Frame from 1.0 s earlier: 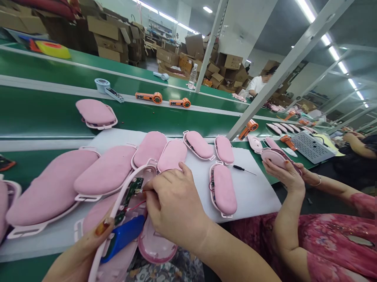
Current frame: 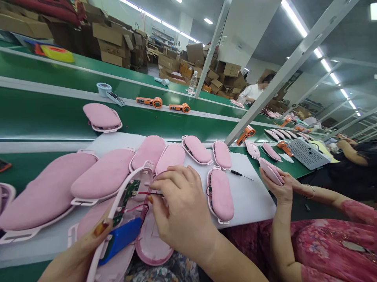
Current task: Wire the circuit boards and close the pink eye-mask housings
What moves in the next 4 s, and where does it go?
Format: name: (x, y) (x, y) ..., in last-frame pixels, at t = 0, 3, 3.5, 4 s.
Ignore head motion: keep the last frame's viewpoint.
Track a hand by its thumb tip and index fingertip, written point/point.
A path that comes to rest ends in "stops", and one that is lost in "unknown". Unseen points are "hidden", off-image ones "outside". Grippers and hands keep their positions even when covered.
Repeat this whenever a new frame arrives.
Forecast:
red wire with white connector: (143, 193) (134, 205) (142, 197) hidden
right hand: (156, 195)/(150, 190) (139, 210)/(131, 207) (149, 200)/(140, 198) (152, 197)/(148, 204)

